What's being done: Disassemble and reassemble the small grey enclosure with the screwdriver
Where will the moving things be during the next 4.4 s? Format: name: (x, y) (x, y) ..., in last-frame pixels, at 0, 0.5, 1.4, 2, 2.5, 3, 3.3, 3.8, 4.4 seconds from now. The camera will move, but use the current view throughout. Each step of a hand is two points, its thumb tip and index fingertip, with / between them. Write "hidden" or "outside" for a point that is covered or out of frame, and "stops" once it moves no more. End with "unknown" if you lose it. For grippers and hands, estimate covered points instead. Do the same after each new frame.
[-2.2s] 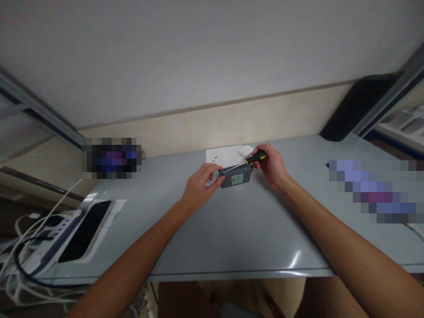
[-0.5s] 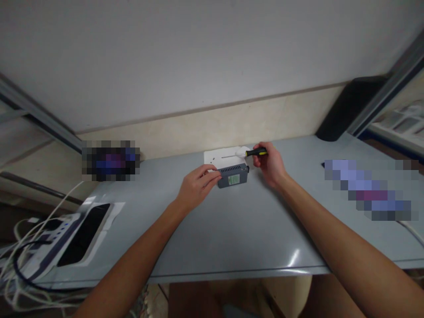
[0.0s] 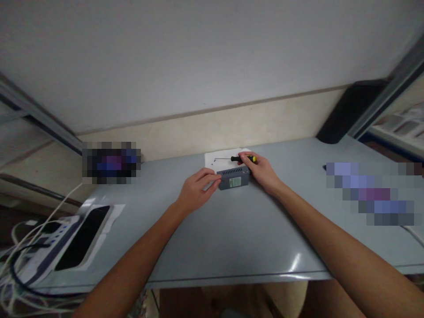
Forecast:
small grey enclosure: (233, 178) (232, 179) (222, 180) (224, 180) stops
black and yellow screwdriver: (235, 159) (234, 162) (249, 158) (251, 164) (254, 164) (254, 163) (255, 162) stops
left hand: (219, 181)/(222, 178) (217, 180)/(221, 179) (209, 179)/(211, 181) (221, 181)/(227, 175) (222, 182)/(229, 176) (223, 183)/(232, 175) (224, 182)/(233, 176) stops
right hand: (239, 154)/(237, 157) (237, 157)/(234, 160) (260, 146)/(258, 152) (259, 149)/(259, 155) (262, 148)/(261, 155) (262, 149)/(262, 155) (262, 148)/(262, 155) (263, 147)/(264, 153) (266, 146)/(265, 152)

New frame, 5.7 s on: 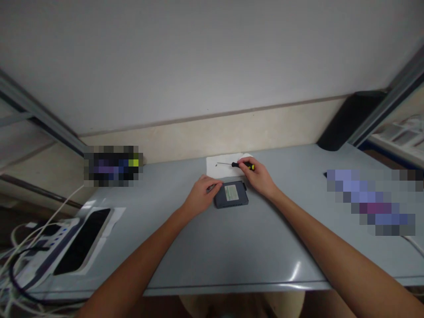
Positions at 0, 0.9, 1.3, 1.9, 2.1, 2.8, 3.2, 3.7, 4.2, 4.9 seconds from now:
small grey enclosure: (231, 194) (231, 187) (230, 185) stops
black and yellow screwdriver: (236, 165) (246, 161) (246, 164) (241, 170) (241, 170) (239, 164) (235, 166) (238, 164) (254, 164) (259, 166)
left hand: (222, 184)/(225, 185) (227, 187)/(227, 184) (215, 170)/(221, 185) (215, 175)/(219, 179) (216, 176)/(219, 181) (215, 175)/(218, 182) (217, 181)/(222, 174) (225, 187)/(233, 178) (223, 186)/(229, 178) (230, 190)/(239, 175)
right hand: (239, 163)/(238, 164) (255, 150)/(249, 158) (257, 149)/(254, 158) (249, 155)/(247, 164) (249, 155)/(247, 164) (241, 161)/(241, 163) (239, 164)/(238, 164) (242, 160)/(240, 163) (262, 145)/(263, 157) (266, 153)/(267, 158)

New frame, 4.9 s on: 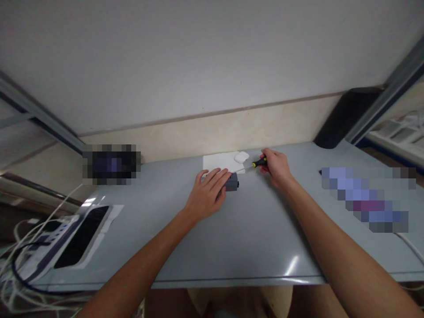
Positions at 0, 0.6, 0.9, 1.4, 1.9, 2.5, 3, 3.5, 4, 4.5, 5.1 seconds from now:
black and yellow screwdriver: (254, 164) (256, 164) (256, 163) (257, 164) (260, 160) (267, 143) (264, 173) (253, 181) (252, 184) (250, 187) (254, 184)
left hand: (224, 187)/(233, 173) (224, 187)/(234, 173) (225, 187)/(234, 174) (227, 188)/(238, 174) (223, 188)/(231, 169) (218, 181)/(218, 178) (220, 187)/(222, 179) (220, 187)/(222, 178) (220, 186)/(223, 179) (222, 192)/(226, 184) (221, 198)/(228, 185)
right hand: (261, 151)/(262, 157) (264, 152)/(262, 157) (265, 152)/(264, 157) (267, 153)/(264, 157) (271, 151)/(269, 154) (275, 139)/(278, 144) (265, 152)/(268, 162) (254, 164)/(261, 175) (253, 165)/(260, 178) (252, 168)/(259, 180) (256, 165)/(263, 178)

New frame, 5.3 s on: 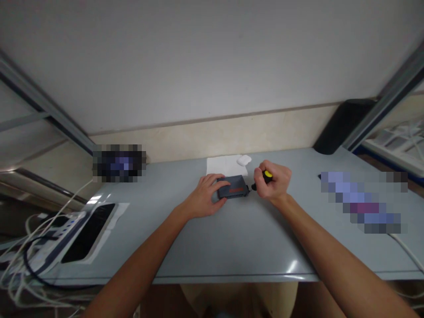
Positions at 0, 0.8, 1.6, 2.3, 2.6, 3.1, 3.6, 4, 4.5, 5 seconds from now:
left hand: (225, 199)/(231, 185) (227, 197)/(231, 185) (227, 197)/(231, 186) (227, 197)/(230, 186) (227, 197)/(230, 186) (226, 197)/(230, 185) (226, 195)/(232, 184) (229, 195)/(233, 187) (244, 195)/(247, 184) (242, 196)/(245, 185)
right hand: (256, 169)/(262, 181) (256, 168)/(263, 179) (258, 167)/(265, 179) (257, 168)/(264, 180) (257, 168)/(265, 179) (257, 167)/(264, 180) (256, 168)/(263, 180) (255, 169)/(261, 179) (247, 170)/(252, 178) (251, 171)/(259, 184)

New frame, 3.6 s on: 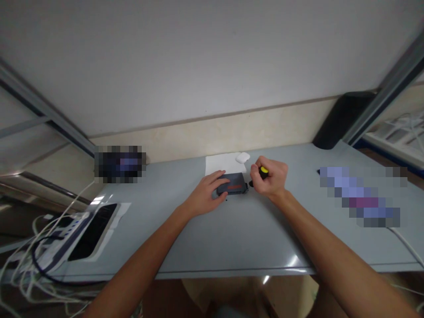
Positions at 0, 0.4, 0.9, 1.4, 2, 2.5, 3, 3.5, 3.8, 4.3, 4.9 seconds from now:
left hand: (225, 193)/(230, 182) (228, 192)/(231, 185) (242, 192)/(245, 181) (241, 193)/(243, 182) (240, 193)/(239, 186) (240, 194)/(239, 187) (240, 194)/(240, 187) (241, 194)/(239, 188) (241, 194)/(240, 187) (241, 194)/(242, 184) (234, 183)/(241, 183)
right hand: (252, 165)/(260, 177) (251, 166)/(257, 176) (244, 167)/(249, 175) (247, 168)/(255, 181) (252, 167)/(259, 180) (251, 168)/(260, 181) (252, 167)/(261, 181) (254, 166)/(262, 180) (251, 169)/(260, 182) stops

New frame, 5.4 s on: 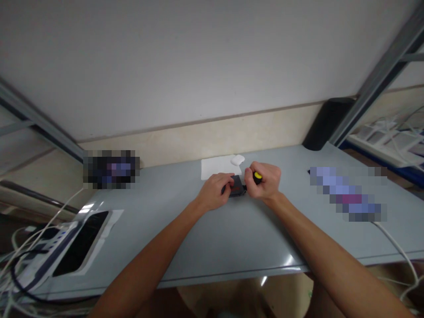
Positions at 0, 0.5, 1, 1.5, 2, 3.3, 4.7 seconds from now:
black and yellow screwdriver: (249, 185) (248, 187) (249, 185) (242, 187) (249, 185) (260, 166) (262, 163)
left hand: (229, 186)/(234, 187) (229, 186)/(235, 187) (229, 186)/(234, 187) (229, 186)/(236, 184) (237, 192)/(240, 184) (237, 181)/(236, 181) (234, 180)/(233, 180)
right hand: (247, 170)/(257, 183) (247, 171)/(255, 184) (249, 169)/(257, 182) (239, 174)/(246, 186) (248, 166)/(255, 180) (275, 144)/(269, 156) (279, 145)/(272, 155)

